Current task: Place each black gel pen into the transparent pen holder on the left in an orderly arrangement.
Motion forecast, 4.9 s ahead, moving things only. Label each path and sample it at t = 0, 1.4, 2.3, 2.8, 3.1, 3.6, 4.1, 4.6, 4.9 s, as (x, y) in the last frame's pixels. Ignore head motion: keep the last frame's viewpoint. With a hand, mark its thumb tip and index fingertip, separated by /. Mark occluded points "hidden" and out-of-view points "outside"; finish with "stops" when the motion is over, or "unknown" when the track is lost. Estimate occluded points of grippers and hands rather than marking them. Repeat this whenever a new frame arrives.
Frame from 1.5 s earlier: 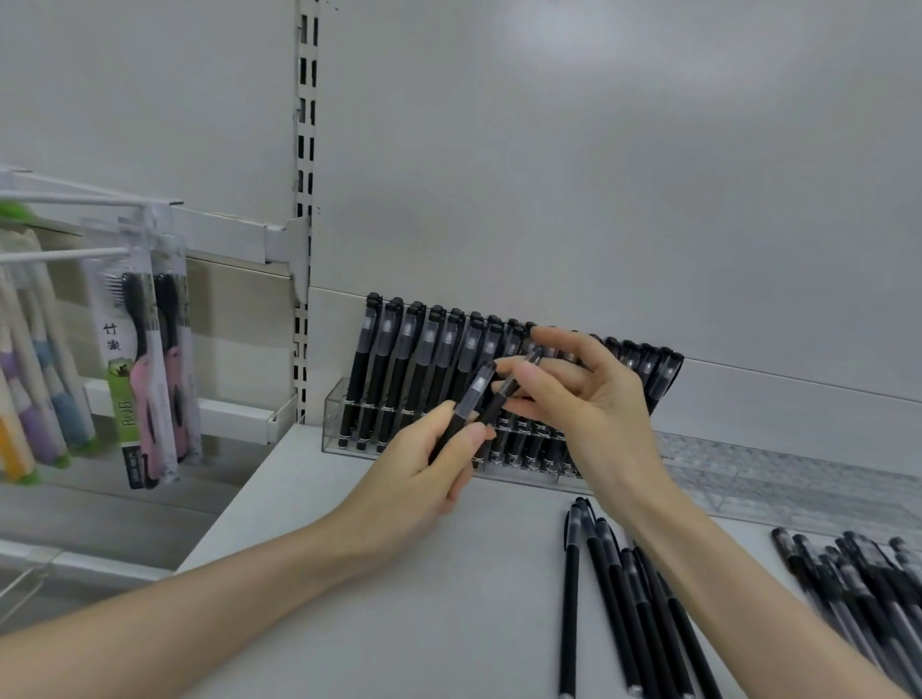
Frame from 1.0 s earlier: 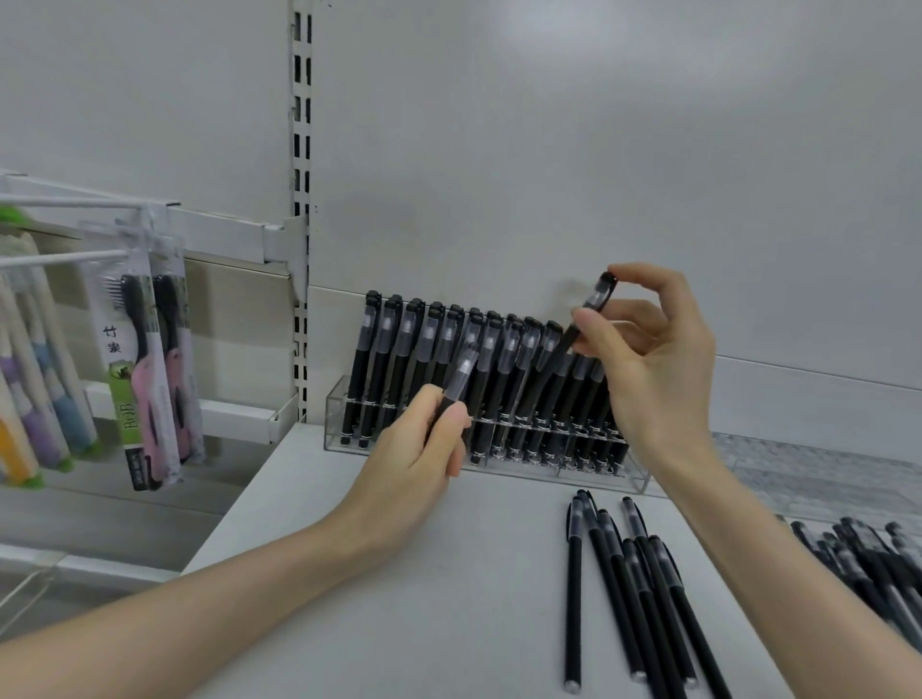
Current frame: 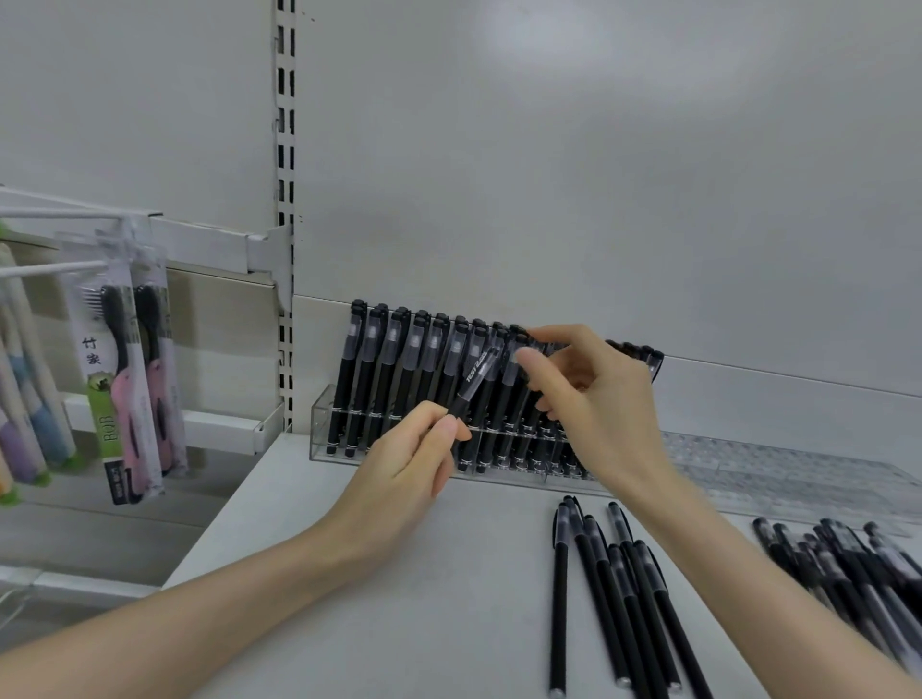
black gel pen: (458, 406) (526, 397) hidden hidden hidden hidden hidden hidden hidden
black gel pen: hidden hidden hidden (604, 590) (624, 583) (631, 452) (581, 371) (555, 395) (554, 408)
black gel pen: hidden hidden hidden hidden (605, 592) (588, 433) (511, 389) stops
black gel pen: (559, 598) (559, 598) (571, 596) (580, 617) (588, 626) (574, 471) (496, 426) (484, 427) (487, 429)
left hand: (451, 413)/(466, 438) (474, 481)/(469, 439) (640, 579)/(577, 539) (627, 600)/(587, 610) (621, 585)/(603, 586) (584, 457)/(594, 475) (516, 415)/(513, 446) (509, 409)/(516, 420) (511, 413)/(502, 448)
right hand: (522, 354)/(523, 337) (542, 363)/(546, 325) (605, 499)/(595, 497) (617, 567)/(584, 539) (649, 536)/(618, 505) (631, 401)/(641, 349) (585, 337)/(612, 288) (568, 361)/(566, 324) (564, 357)/(565, 332)

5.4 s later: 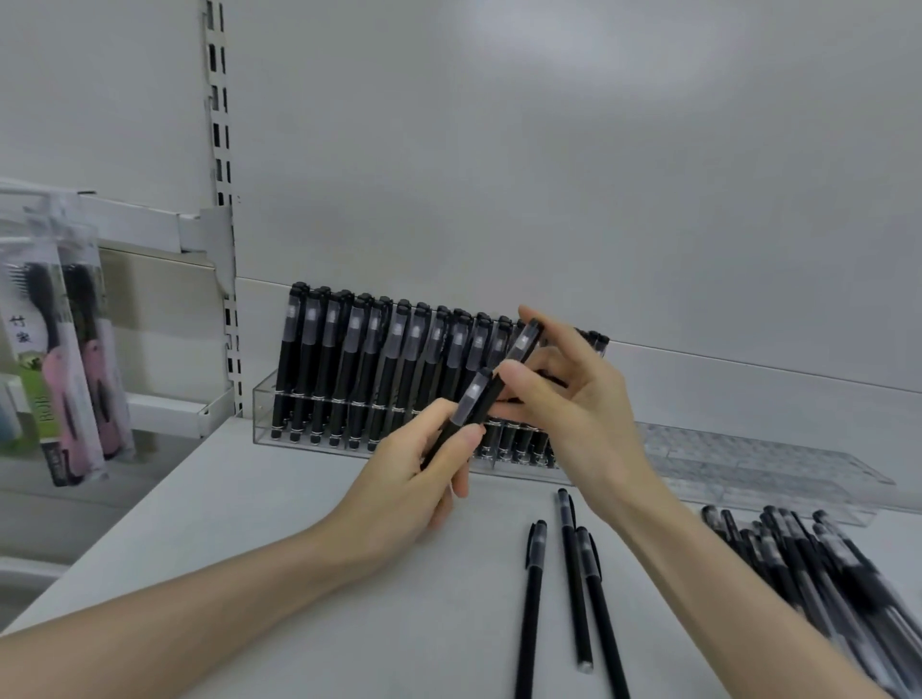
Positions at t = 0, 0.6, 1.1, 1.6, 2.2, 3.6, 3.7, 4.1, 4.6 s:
black gel pen: (494, 389) (525, 363) (503, 389) hidden hidden hidden hidden hidden hidden
black gel pen: (449, 432) (426, 398) (446, 398) (487, 401) (494, 426) (522, 394) (522, 393) hidden hidden
black gel pen: (604, 620) (604, 620) (604, 620) (604, 620) (604, 620) (604, 620) (604, 620) (604, 620) (568, 628)
black gel pen: (530, 613) (530, 613) (530, 613) (530, 613) (530, 613) (530, 613) (530, 613) (530, 613) (540, 640)
left hand: (477, 423)/(484, 443) (444, 400)/(437, 435) (455, 404)/(452, 429) (469, 426)/(487, 453) (496, 458)/(473, 460) (470, 473)/(462, 433) (471, 472)/(463, 434) (516, 488)/(488, 481) (594, 587)/(542, 540)
right hand: (504, 364)/(515, 304) (530, 330)/(556, 290) (512, 349)/(512, 318) (504, 375)/(510, 345) (510, 378)/(526, 322) (541, 366)/(537, 332) (543, 363)/(538, 331) (559, 419)/(557, 422) (591, 518)/(568, 515)

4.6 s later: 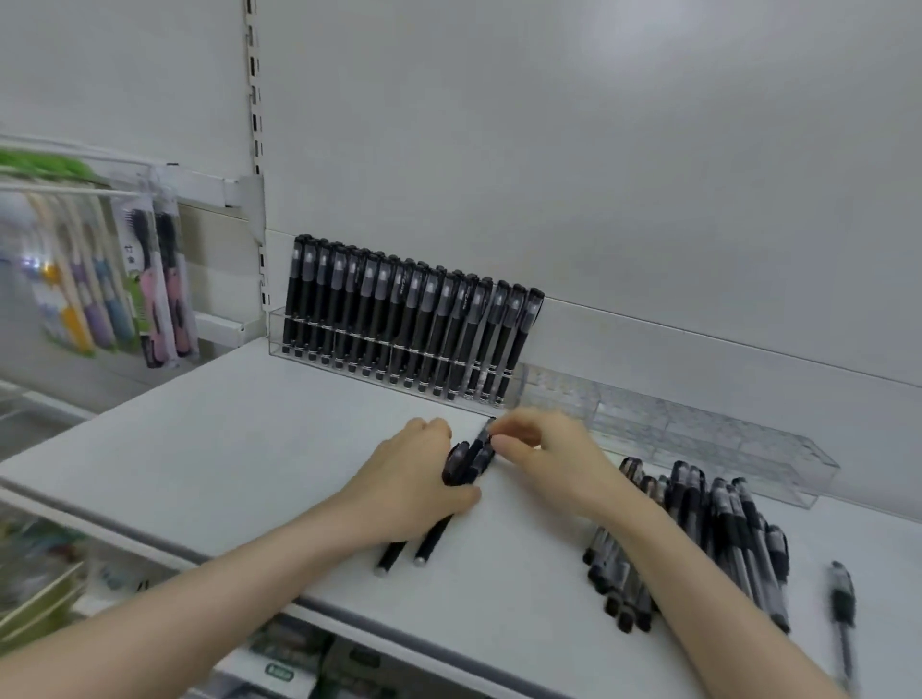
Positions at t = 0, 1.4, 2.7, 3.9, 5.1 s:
black gel pen: (461, 468) (481, 302) hidden hidden hidden
black gel pen: (449, 507) (436, 309) (467, 329) (482, 340) hidden
black gel pen: (422, 507) (409, 332) (435, 356) (434, 336) (507, 339)
left hand: (477, 481)/(451, 446) (439, 329)/(436, 346) (452, 351)/(463, 374) (436, 337)/(448, 360) (450, 395)/(458, 371)
right hand: (492, 434)/(479, 432) (515, 274)/(513, 240) (473, 313)/(485, 266) (502, 294)/(516, 280) (529, 309)/(528, 278)

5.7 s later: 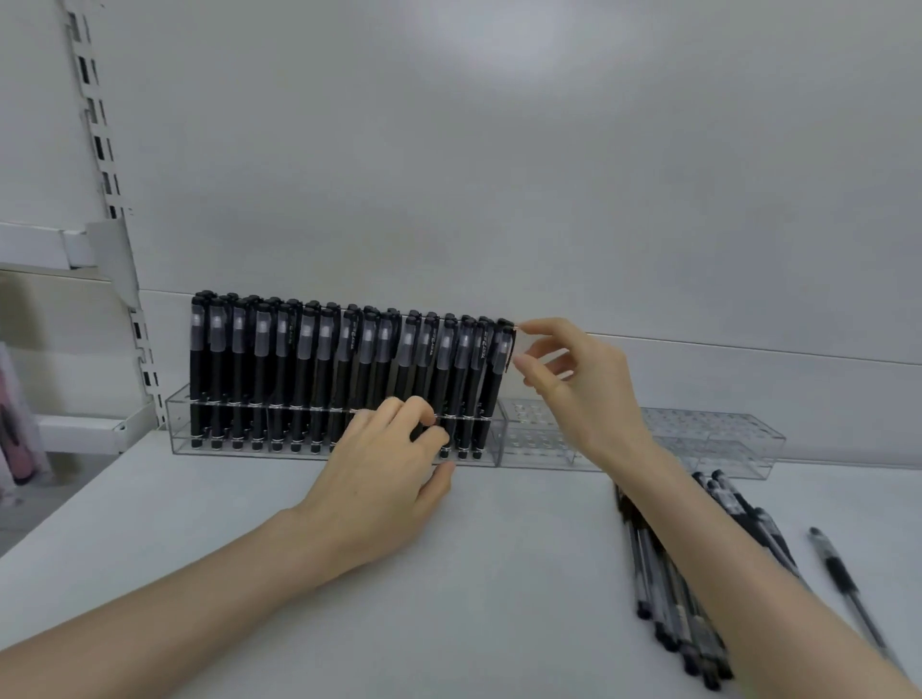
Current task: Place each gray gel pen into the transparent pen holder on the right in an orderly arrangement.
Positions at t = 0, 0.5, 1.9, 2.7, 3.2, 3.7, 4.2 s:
gray gel pen: hidden hidden (657, 427) (567, 334) (557, 343) (538, 366) (536, 379)
gray gel pen: hidden hidden (614, 451) (491, 359) (500, 384) (497, 389) (502, 394)
gray gel pen: hidden hidden (623, 468) (481, 376) (492, 398) (489, 400) (494, 410)
left hand: (447, 458)/(432, 461) (699, 534)/(638, 497) (663, 451)/(662, 472) (517, 359)/(489, 359) (513, 385)/(525, 413) (510, 387)/(522, 416) (520, 394)/(529, 425)
right hand: (516, 352)/(515, 329) (680, 487)/(665, 482) (688, 414)/(665, 379) (591, 306)/(589, 283) (567, 316)/(583, 279) (545, 335)/(544, 307) (547, 332)/(546, 315)

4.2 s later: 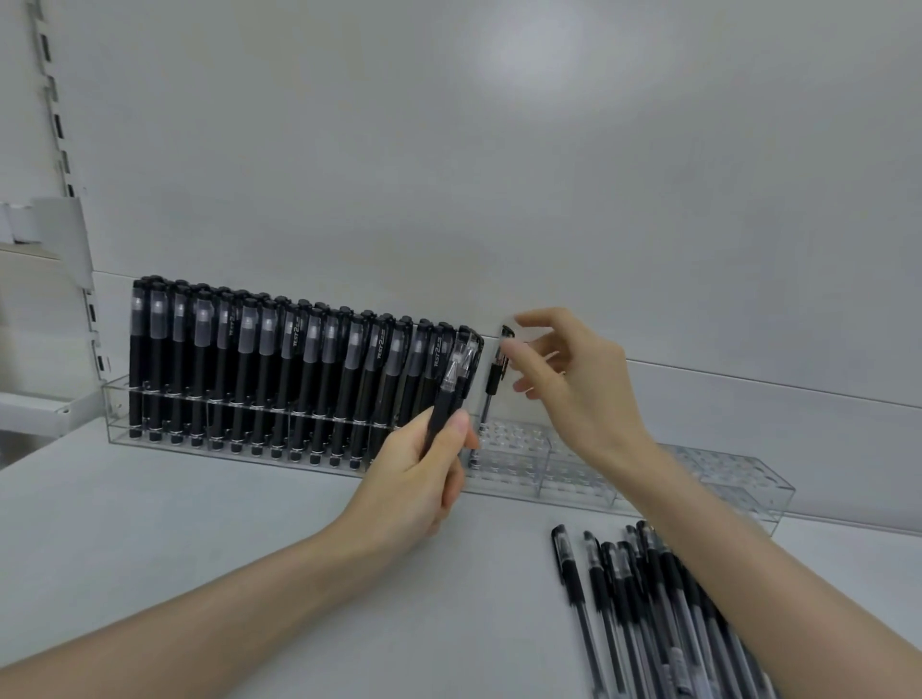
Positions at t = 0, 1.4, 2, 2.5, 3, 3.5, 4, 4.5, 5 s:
gray gel pen: (452, 408) (511, 381) (510, 395) stops
gray gel pen: (435, 424) (456, 419) (471, 425) (504, 449) (553, 360) (533, 383) (528, 392) stops
left hand: (464, 408)/(475, 445) (457, 413)/(475, 436) (471, 422)/(494, 442) (522, 487)/(509, 473) (520, 511)/(510, 451) (520, 503)/(508, 451) (521, 502)/(507, 457) (542, 493)/(518, 497) (666, 596)/(583, 547)
right hand: (504, 341)/(507, 324) (525, 349)/(520, 313) (514, 361)/(516, 336) (519, 394)/(524, 340) (564, 328)/(581, 282) (541, 354)/(551, 320) (542, 358)/(536, 328) (568, 386)/(565, 376) (655, 562)/(618, 520)

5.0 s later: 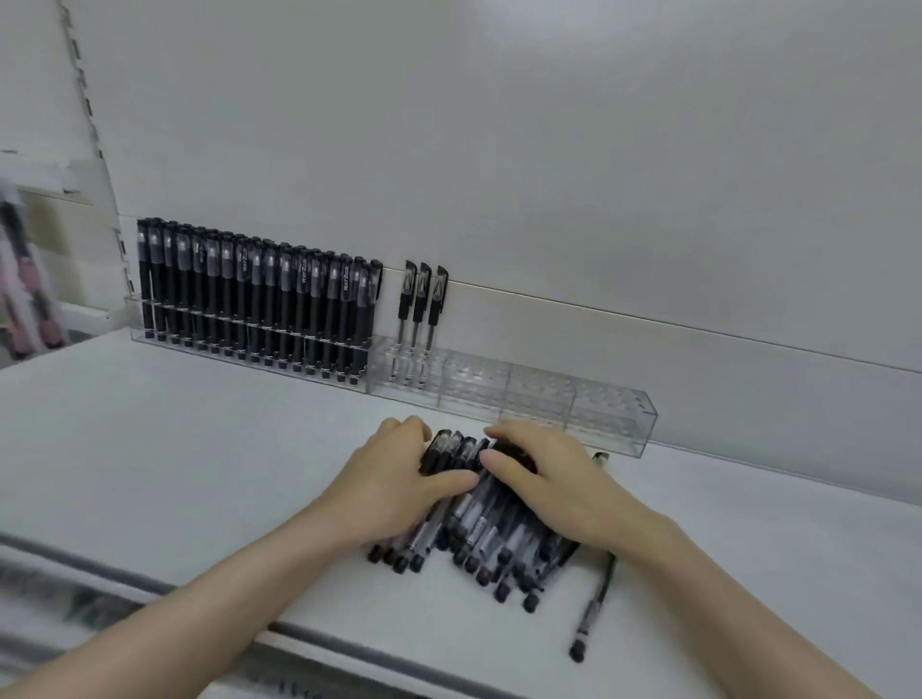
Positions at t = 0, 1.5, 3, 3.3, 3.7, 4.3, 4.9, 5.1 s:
gray gel pen: (408, 497) (468, 287) (447, 328) stops
gray gel pen: (422, 500) (401, 323) (442, 337) (483, 289) (465, 309) (462, 331) stops
left hand: (478, 467)/(437, 434) (405, 275)/(416, 294) (432, 344)/(449, 356) (424, 361)/(440, 351) (432, 387)/(448, 368) (431, 388)/(445, 372) (446, 366)/(441, 377) (459, 413)/(450, 401)
right hand: (478, 443)/(477, 420) (480, 245)/(491, 227) (445, 302)/(455, 263) (485, 262)/(502, 219) (464, 283)/(468, 245) (468, 304)/(460, 273) (494, 332)/(491, 332) (503, 391)/(497, 395)

